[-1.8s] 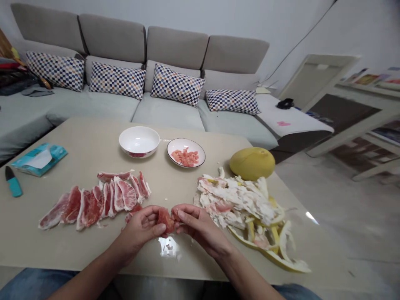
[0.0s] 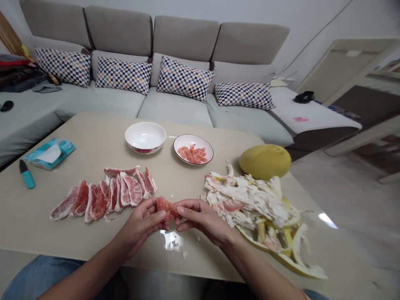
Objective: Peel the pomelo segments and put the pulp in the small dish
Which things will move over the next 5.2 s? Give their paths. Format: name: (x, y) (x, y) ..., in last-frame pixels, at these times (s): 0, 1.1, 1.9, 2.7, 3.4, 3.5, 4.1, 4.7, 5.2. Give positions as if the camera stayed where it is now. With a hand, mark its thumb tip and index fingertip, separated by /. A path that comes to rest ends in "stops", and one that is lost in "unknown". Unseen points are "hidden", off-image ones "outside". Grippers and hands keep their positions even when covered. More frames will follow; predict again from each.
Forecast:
peeled pink pomelo pulp chunk: (166, 209) (159, 210) (174, 191) (188, 145) (188, 184) (178, 189) (160, 188) (167, 195) (171, 208)
left hand: (166, 211)/(168, 205) (168, 214)/(166, 212) (178, 192)/(178, 192) (196, 138)/(195, 139) (184, 179)/(190, 180) (172, 183)/(177, 184) (156, 183)/(163, 182) (168, 192)/(172, 189) (176, 212)/(171, 213)
right hand: (178, 208)/(169, 210) (168, 217)/(167, 209) (194, 192)/(185, 191) (205, 151)/(204, 149) (206, 185)/(200, 182) (203, 194)/(198, 191) (170, 201)/(169, 204) (184, 183)/(179, 180) (175, 220)/(174, 215)

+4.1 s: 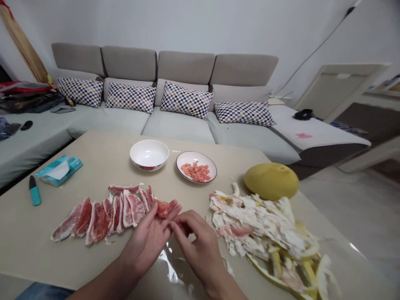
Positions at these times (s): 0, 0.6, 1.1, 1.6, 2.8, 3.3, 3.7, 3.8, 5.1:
peeled pink pomelo pulp chunk: (164, 208) (171, 217) (174, 232) (174, 232) (170, 225) (162, 222) (160, 231) (166, 240) (160, 235)
left hand: (159, 204)/(166, 202) (171, 214)/(175, 210) (180, 237)/(174, 237) (175, 233)/(176, 231) (165, 223)/(166, 223) (159, 219)/(158, 220) (162, 221)/(164, 220) (167, 223)/(173, 228) (176, 233)/(174, 231)
right hand: (174, 224)/(172, 227) (187, 204)/(182, 201) (179, 245)/(177, 240) (180, 237)/(177, 236) (182, 229)/(181, 225) (189, 226)/(183, 222) (190, 226)/(183, 221) (187, 229)/(179, 222) (180, 236)/(177, 228)

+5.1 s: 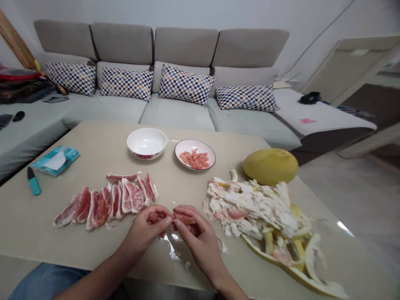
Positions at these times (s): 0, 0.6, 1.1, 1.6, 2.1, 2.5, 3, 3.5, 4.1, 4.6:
peeled pink pomelo pulp chunk: (157, 220) (184, 209) (207, 200) (201, 212) (200, 217) (197, 221) (194, 230) (189, 228) (186, 233) (188, 228)
left hand: (173, 217)/(171, 216) (196, 154)/(194, 154) (232, 203)/(225, 212) (226, 219)/(220, 224) (225, 221)/(215, 226) (222, 226)/(213, 231) (207, 235)/(212, 239) (208, 234)/(209, 238) (207, 234)/(207, 239) (207, 231)/(199, 237)
right hand: (176, 220)/(174, 213) (231, 207)/(221, 200) (244, 212)/(235, 203) (233, 222)/(228, 212) (232, 219)/(222, 211) (230, 224)/(219, 215) (221, 231)/(214, 225) (225, 228)/(212, 225) (227, 218)/(216, 215) (223, 223)/(217, 214)

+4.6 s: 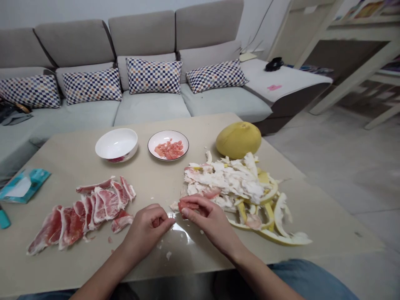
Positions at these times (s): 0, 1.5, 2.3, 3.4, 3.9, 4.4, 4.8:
peeled pink pomelo pulp chunk: (156, 222) (153, 182) (173, 196) hidden (150, 191) (143, 218) (137, 224)
left hand: (174, 220)/(167, 228) (170, 169)/(170, 171) (198, 200)/(195, 199) (162, 134)/(163, 135) (150, 181)/(153, 179) (141, 212)/(145, 210) (137, 223)/(141, 218)
right hand: (181, 210)/(180, 202) (199, 193)/(193, 194) (198, 194)/(194, 194) (178, 139)/(178, 138) (164, 206)/(162, 196) (147, 226)/(144, 218) (139, 225)/(142, 224)

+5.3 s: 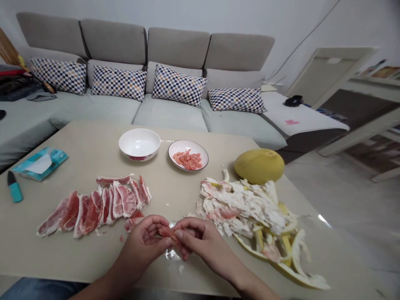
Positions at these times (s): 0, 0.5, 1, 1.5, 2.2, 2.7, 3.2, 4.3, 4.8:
peeled pink pomelo pulp chunk: (169, 233) (168, 232) (170, 226) (167, 231) (163, 230) (171, 168) (179, 152) hidden hidden
left hand: (173, 239)/(168, 227) (172, 238)/(167, 225) (170, 230)/(166, 225) (173, 230)/(171, 225) (167, 224)/(168, 227) (175, 160)/(178, 159) (186, 135)/(185, 135) (118, 227)/(124, 216) (122, 250)/(128, 255)
right hand: (174, 232)/(173, 235) (173, 240)/(171, 231) (186, 213)/(179, 216) (178, 220)/(173, 219) (182, 212)/(175, 217) (193, 155)/(192, 155) (194, 148)/(194, 145) (155, 243)/(156, 243) (160, 234)/(158, 236)

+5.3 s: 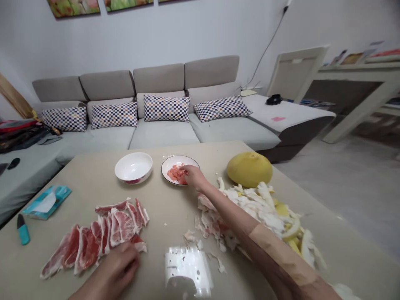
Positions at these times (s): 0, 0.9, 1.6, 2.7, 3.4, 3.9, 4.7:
short pomelo segment with white membrane: (138, 244) (138, 244) (138, 244) (156, 264) (160, 257) (161, 257) (164, 262)
left hand: (136, 261)/(139, 269) (143, 203)/(144, 202) (124, 272)/(131, 257) (148, 252)/(162, 243) (158, 260)/(163, 246) (149, 248)/(158, 239) (155, 254)/(164, 245)

